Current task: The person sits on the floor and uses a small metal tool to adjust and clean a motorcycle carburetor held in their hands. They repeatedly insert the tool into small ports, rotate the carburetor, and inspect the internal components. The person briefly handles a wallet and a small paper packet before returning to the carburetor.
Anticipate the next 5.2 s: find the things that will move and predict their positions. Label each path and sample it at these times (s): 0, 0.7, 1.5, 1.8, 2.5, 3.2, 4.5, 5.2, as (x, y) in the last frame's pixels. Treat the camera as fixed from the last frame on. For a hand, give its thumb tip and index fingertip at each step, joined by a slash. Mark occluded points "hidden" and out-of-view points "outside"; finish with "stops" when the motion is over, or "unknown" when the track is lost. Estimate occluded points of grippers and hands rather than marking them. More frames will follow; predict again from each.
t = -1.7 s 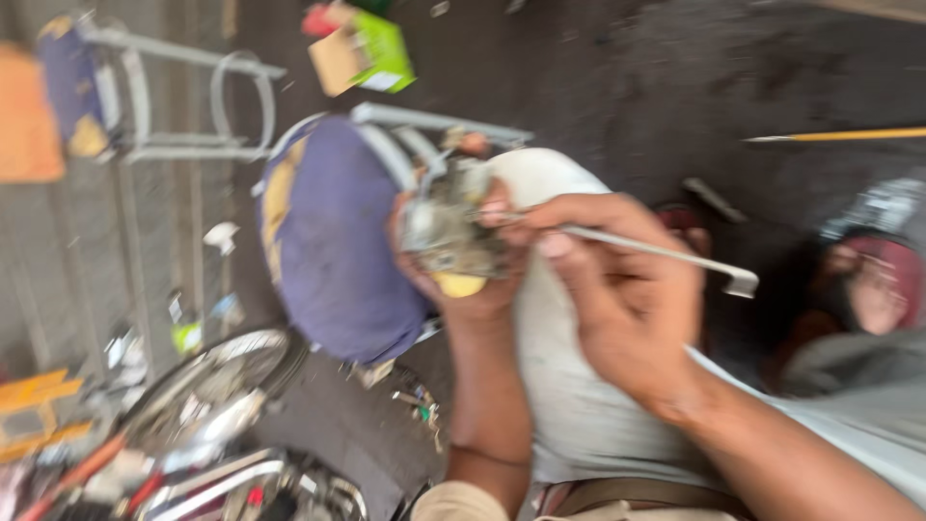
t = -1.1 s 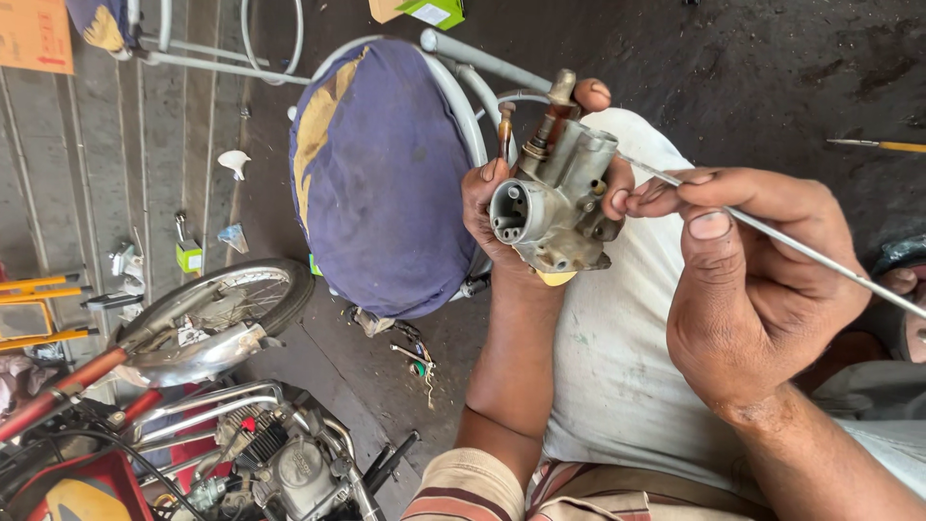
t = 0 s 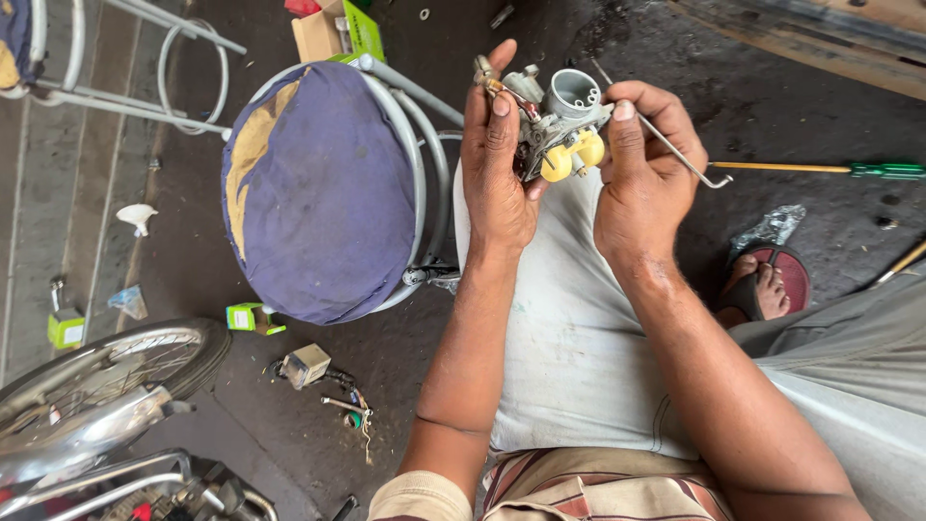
grey metal carburetor with yellow floats: (553, 123) (586, 134) (538, 168) (535, 168) (458, 146) (469, 149) stops
thin metal pick with bent end: (660, 136) (646, 134) (603, 152) (596, 156) (594, 169) (538, 249) (529, 240) (547, 222)
left hand: (499, 102)/(509, 55) (548, 132)/(556, 88) (493, 150)/(534, 123) (496, 152)/(527, 133) (424, 117)/(455, 108) (433, 126)/(460, 114) (437, 136)/(460, 117) (430, 130)/(460, 116)
right hand: (621, 103)/(615, 93) (613, 111)/(596, 101) (564, 140)/(553, 122) (555, 143)/(545, 125) (537, 167)/(548, 151) (501, 219)/(509, 225) (491, 212)/(497, 215) (500, 203)/(520, 205)

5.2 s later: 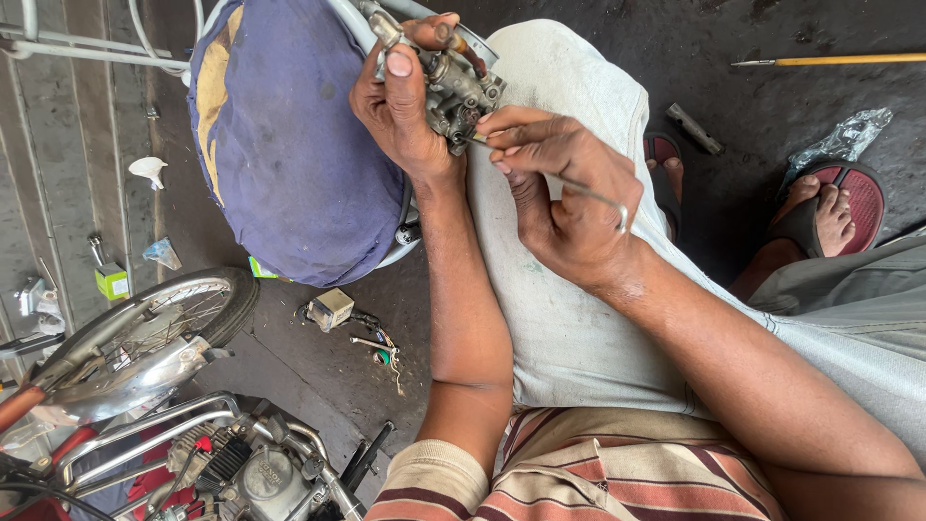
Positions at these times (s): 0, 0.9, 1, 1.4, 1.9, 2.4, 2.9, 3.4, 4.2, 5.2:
grey metal carburetor with yellow floats: (454, 85) (459, 80) (461, 80) (465, 81) (460, 79) (451, 84) (457, 76) (469, 78) (471, 84) (476, 92)
thin metal pick with bent end: (554, 177) (523, 197) (528, 193) (540, 176) (570, 173) (565, 174) (585, 173) (559, 150) (549, 162) (544, 164)
left hand: (397, 62)/(438, 36) (405, 69)/(443, 41) (403, 69)/(445, 42) (406, 59)/(447, 50) (400, 61)/(453, 66) (386, 64)/(437, 53) (408, 63)/(450, 40) (409, 54)/(451, 61) (410, 67)/(448, 40) (435, 87)/(453, 67)
right hand: (493, 154)/(518, 158) (483, 159)/(484, 165) (489, 160)/(493, 166) (504, 150)/(508, 162) (518, 140)/(523, 153) (502, 158)/(521, 152) (546, 215)/(511, 175) (533, 160)/(542, 142) (548, 179)/(526, 141) (553, 177)/(534, 156)

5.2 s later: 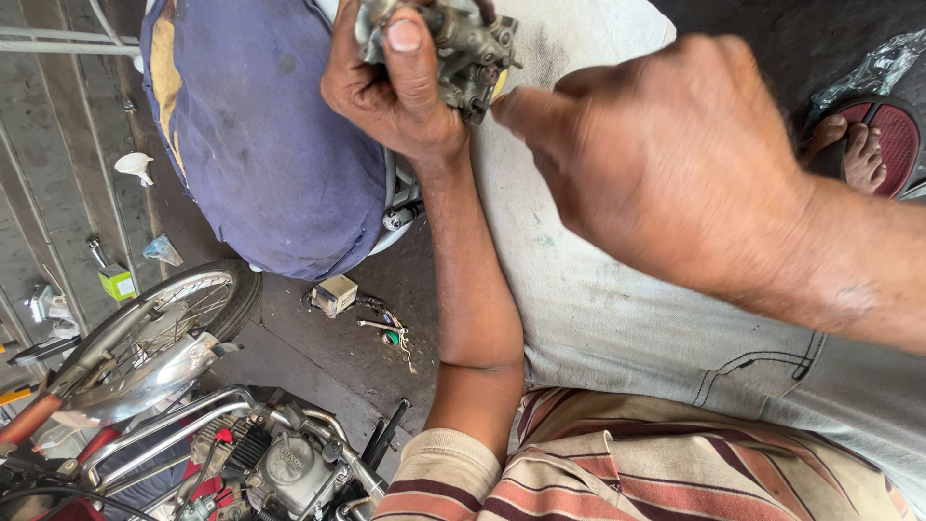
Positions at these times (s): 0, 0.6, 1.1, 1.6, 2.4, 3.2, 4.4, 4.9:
grey metal carburetor with yellow floats: (456, 46) (478, 71) (581, 272) (672, 356) (623, 312) (609, 321) (643, 331) (598, 312)
thin metal pick with bent end: (543, 127) (555, 136) (662, 336) (682, 373) (706, 417) (666, 413) (679, 407) (646, 399)
left hand: (405, 43)/(427, 18) (455, 84)/(436, 65) (595, 311)/(567, 227) (682, 385)/(659, 314) (658, 340)/(638, 287) (576, 311)/(596, 274) (646, 339)/(620, 288) (571, 285)/(598, 269)
right hand: (554, 142)/(531, 118) (558, 149)/(555, 134) (662, 348)/(644, 328) (707, 415)/(705, 410) (701, 425)/(698, 417) (693, 456)/(684, 418) (684, 418)/(669, 399) (663, 445)/(663, 408)

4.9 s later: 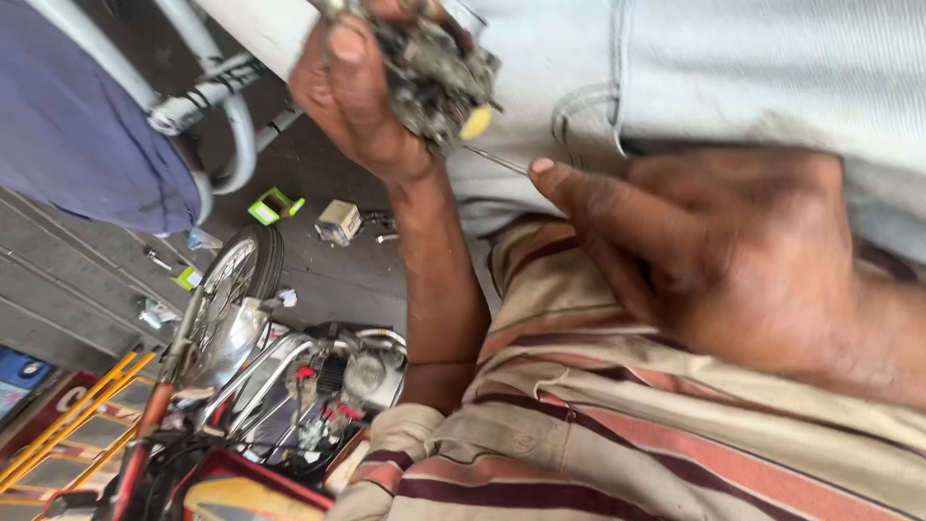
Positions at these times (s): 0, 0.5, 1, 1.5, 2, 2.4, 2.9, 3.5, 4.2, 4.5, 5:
grey metal carburetor with yellow floats: (430, 77) (442, 75) (445, 75) (457, 70) (492, 71) (501, 67) (457, 74) (412, 85) (427, 86) (424, 84) (438, 88)
thin metal pick with bent end: (532, 174) (516, 175) (495, 167) (534, 154) (571, 142) (590, 130) (623, 143) (579, 196) (548, 185) (538, 195) (520, 193)
left hand: (346, 46)/(405, 9) (357, 55)/(408, 6) (374, 63)/(408, 15) (411, 54)/(424, 10) (498, 87)/(479, 28) (526, 84)/(492, 45) (445, 79)/(437, 39) (336, 71)/(387, 28) (359, 81)/(397, 30) (346, 89)/(398, 31) (374, 96)/(407, 40)
right hand: (578, 227)/(552, 175) (561, 241)/(534, 174) (553, 239)/(508, 163) (568, 177)/(539, 148) (576, 162)/(579, 152) (604, 157)/(603, 151) (627, 154)/(627, 153) (596, 219)/(593, 187) (571, 203)/(558, 170) (548, 211)/(543, 180) (561, 259)/(544, 191)

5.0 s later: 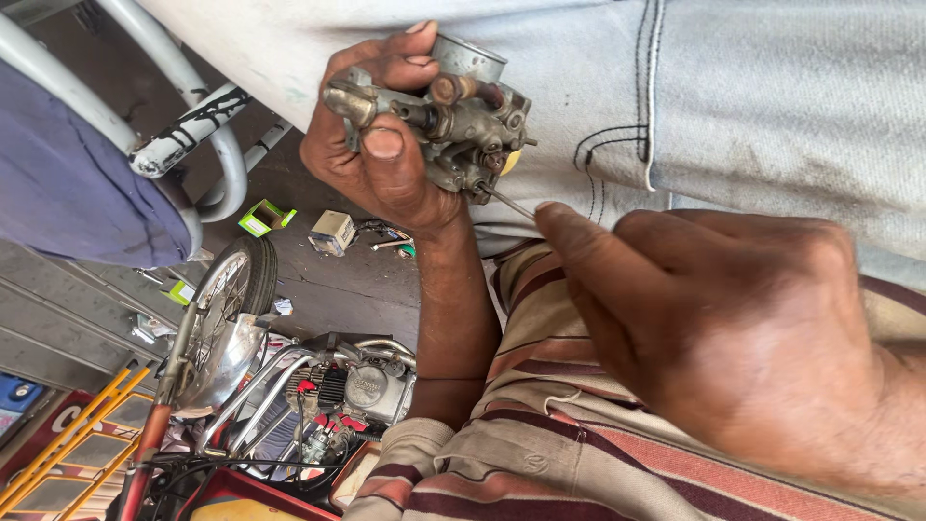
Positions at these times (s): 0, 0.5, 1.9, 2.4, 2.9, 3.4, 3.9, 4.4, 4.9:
grey metal carburetor with yellow floats: (451, 117) (465, 119) (443, 121) (443, 127) (437, 139) (444, 136) (433, 126) (470, 123) (464, 126)
thin metal pick with bent end: (543, 226) (520, 201) (573, 237) (557, 238) (543, 233) (529, 231) (502, 226) (545, 191) (572, 202)
left hand: (385, 132)/(414, 65) (421, 131)/(427, 64) (374, 126)/(408, 64) (388, 149)/(410, 65) (379, 184)/(405, 77) (396, 182)/(411, 80) (359, 160)/(398, 76) (446, 138)/(432, 67) (449, 136)/(434, 67)
right hand: (588, 294)/(569, 225) (591, 282)/(544, 192) (649, 294)/(611, 222) (608, 273)/(567, 217) (598, 300)/(563, 234) (571, 328)/(535, 228) (572, 316)/(520, 230) (593, 248)/(563, 189) (589, 234)/(595, 189)

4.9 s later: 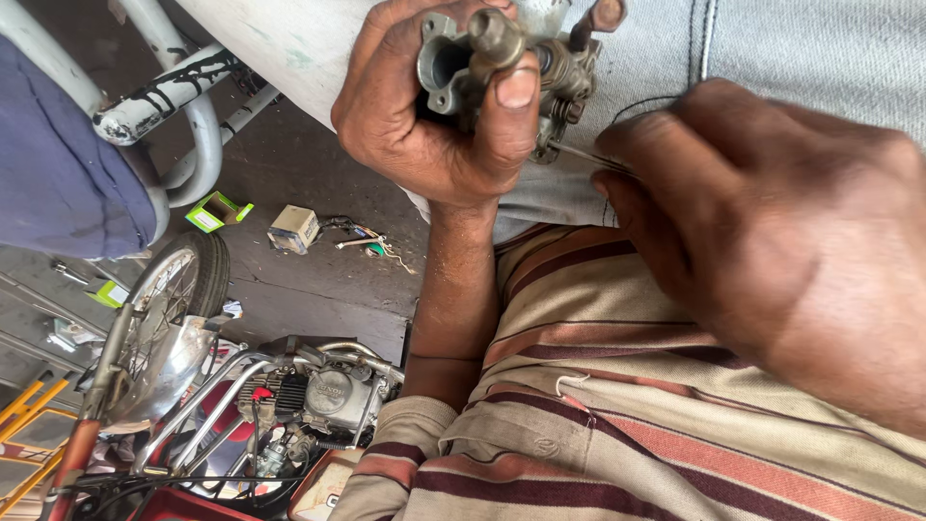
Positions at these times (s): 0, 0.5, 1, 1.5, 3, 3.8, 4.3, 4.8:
grey metal carburetor with yellow floats: (521, 72) (490, 78) (476, 76) (509, 75) (463, 91) (483, 89) (492, 86) (507, 78)
thin metal pick with bent end: (615, 166) (641, 229) (619, 256) (663, 195) (626, 200) (576, 195) (561, 174) (565, 165)
left hand: (516, 76)/(485, 10) (426, 84)/(443, 14) (409, 82)/(427, 12) (489, 74)/(468, 14) (400, 108)/(417, 28) (430, 103)/(441, 27) (466, 111)/(455, 26) (506, 87)/(478, 12)
right hand: (631, 199)/(640, 153) (668, 287)/(647, 263) (697, 362)/(634, 302) (718, 279)/(717, 193) (674, 258)/(638, 175) (658, 267)/(597, 178) (645, 253)/(587, 157) (607, 211)/(579, 151)

